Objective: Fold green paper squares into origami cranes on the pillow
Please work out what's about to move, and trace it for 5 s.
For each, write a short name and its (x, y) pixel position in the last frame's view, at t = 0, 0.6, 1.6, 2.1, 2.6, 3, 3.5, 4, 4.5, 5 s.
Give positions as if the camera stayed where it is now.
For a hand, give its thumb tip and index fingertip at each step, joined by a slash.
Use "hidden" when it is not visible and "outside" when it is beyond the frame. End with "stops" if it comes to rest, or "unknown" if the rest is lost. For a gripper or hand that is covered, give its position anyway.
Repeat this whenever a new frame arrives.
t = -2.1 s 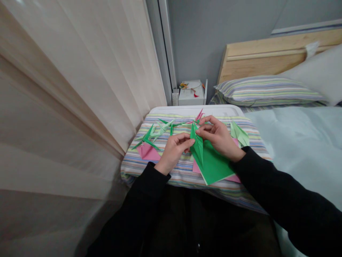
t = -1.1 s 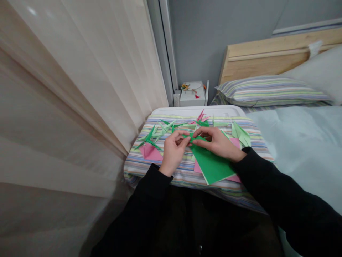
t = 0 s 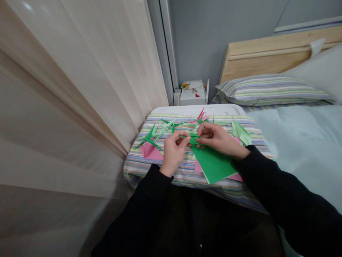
partly folded green paper crane: (193, 138) (193, 136) (195, 136) (195, 135) (194, 136) (195, 136) (196, 140) (198, 144) (200, 150) (198, 149)
left hand: (192, 137)/(190, 137) (193, 137)/(191, 137) (193, 138)/(180, 129) (193, 136)/(188, 138) (184, 131)/(180, 135) (188, 134)/(183, 134) (181, 131)/(177, 135) (191, 135)/(187, 138) (196, 138)/(190, 142) (191, 137)/(186, 140)
right hand: (195, 143)/(198, 138) (194, 142)/(196, 144) (195, 145)/(201, 133) (195, 142)/(201, 133) (194, 144)/(200, 135) (194, 143)/(198, 133) (193, 145)/(198, 138) (193, 140)/(197, 142) (195, 143)/(199, 146) (197, 144)/(200, 146)

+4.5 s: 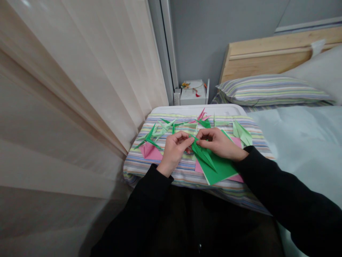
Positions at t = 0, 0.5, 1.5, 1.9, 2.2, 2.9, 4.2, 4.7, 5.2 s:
partly folded green paper crane: (201, 151) (199, 149) (199, 131) (193, 135) (193, 138) (187, 137) (183, 135) (194, 129) (205, 132)
left hand: (197, 138)/(191, 142) (192, 137)/(187, 140) (188, 133)/(181, 135) (203, 144)/(198, 138) (205, 148)/(200, 146) (195, 136)/(188, 139) (186, 130)/(179, 138) (205, 142)/(199, 136) (200, 140)/(195, 143)
right hand: (195, 143)/(200, 146) (197, 144)/(200, 146) (194, 143)/(196, 129) (197, 138)/(200, 134) (197, 140)/(200, 141) (194, 143)/(199, 145) (201, 138)/(201, 142) (198, 137)/(201, 140) (199, 140)/(200, 141)

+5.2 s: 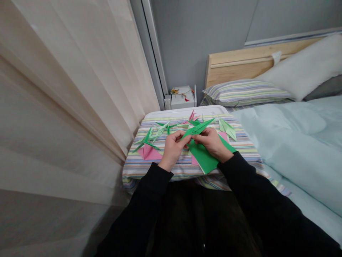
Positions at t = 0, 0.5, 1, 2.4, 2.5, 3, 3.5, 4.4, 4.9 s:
partly folded green paper crane: (196, 130) (193, 131) (187, 133) (184, 132) (184, 132) (187, 133) (187, 133) (190, 138) (191, 139)
left hand: (193, 136)/(189, 140) (188, 134)/(183, 137) (183, 133)/(179, 135) (185, 130)/(185, 129) (187, 131)/(186, 130) (186, 129)/(182, 140) (189, 133)/(186, 135) (187, 132)/(185, 131) (191, 133)/(190, 135)
right hand: (192, 138)/(193, 138) (192, 137)/(193, 141) (194, 130)/(194, 132) (187, 137)/(187, 136) (186, 138)/(188, 138) (186, 137)/(190, 140) (188, 137)/(189, 139) (191, 134)/(190, 132) (190, 135)/(193, 134)

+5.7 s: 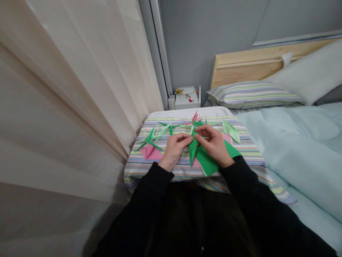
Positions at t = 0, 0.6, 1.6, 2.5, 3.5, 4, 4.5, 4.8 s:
right hand: (194, 136)/(196, 133) (199, 133)/(205, 127) (195, 139)/(199, 129) (195, 141)/(199, 134) (194, 136)/(197, 129) (194, 137)/(197, 129) (195, 134)/(200, 131) (197, 132)/(201, 132)

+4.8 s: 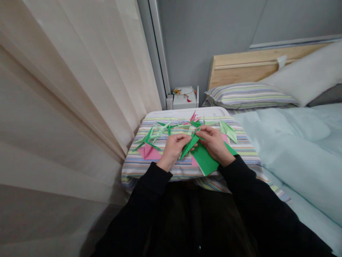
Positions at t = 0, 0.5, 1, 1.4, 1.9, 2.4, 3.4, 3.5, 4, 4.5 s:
right hand: (196, 132)/(199, 132) (193, 134)/(198, 138) (193, 135)/(197, 138) (190, 136)/(195, 139) (194, 132)/(196, 136) (194, 133)/(196, 136) (190, 137)/(195, 139) (190, 137)/(195, 139) (196, 129)/(198, 133) (193, 135)/(195, 135)

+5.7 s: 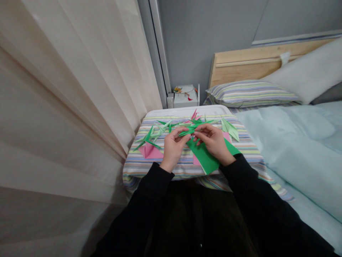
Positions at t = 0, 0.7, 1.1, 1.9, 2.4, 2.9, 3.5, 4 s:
left hand: (192, 135)/(189, 131) (192, 135)/(191, 134) (193, 136)/(189, 135) (186, 137)/(176, 127) (190, 136)/(181, 132) (189, 137)/(180, 131) (191, 135)/(186, 138) (186, 132)/(181, 134)
right hand: (194, 133)/(196, 132) (193, 134)/(196, 135) (193, 135)/(201, 133) (193, 136)/(196, 135) (189, 142)/(192, 137) stops

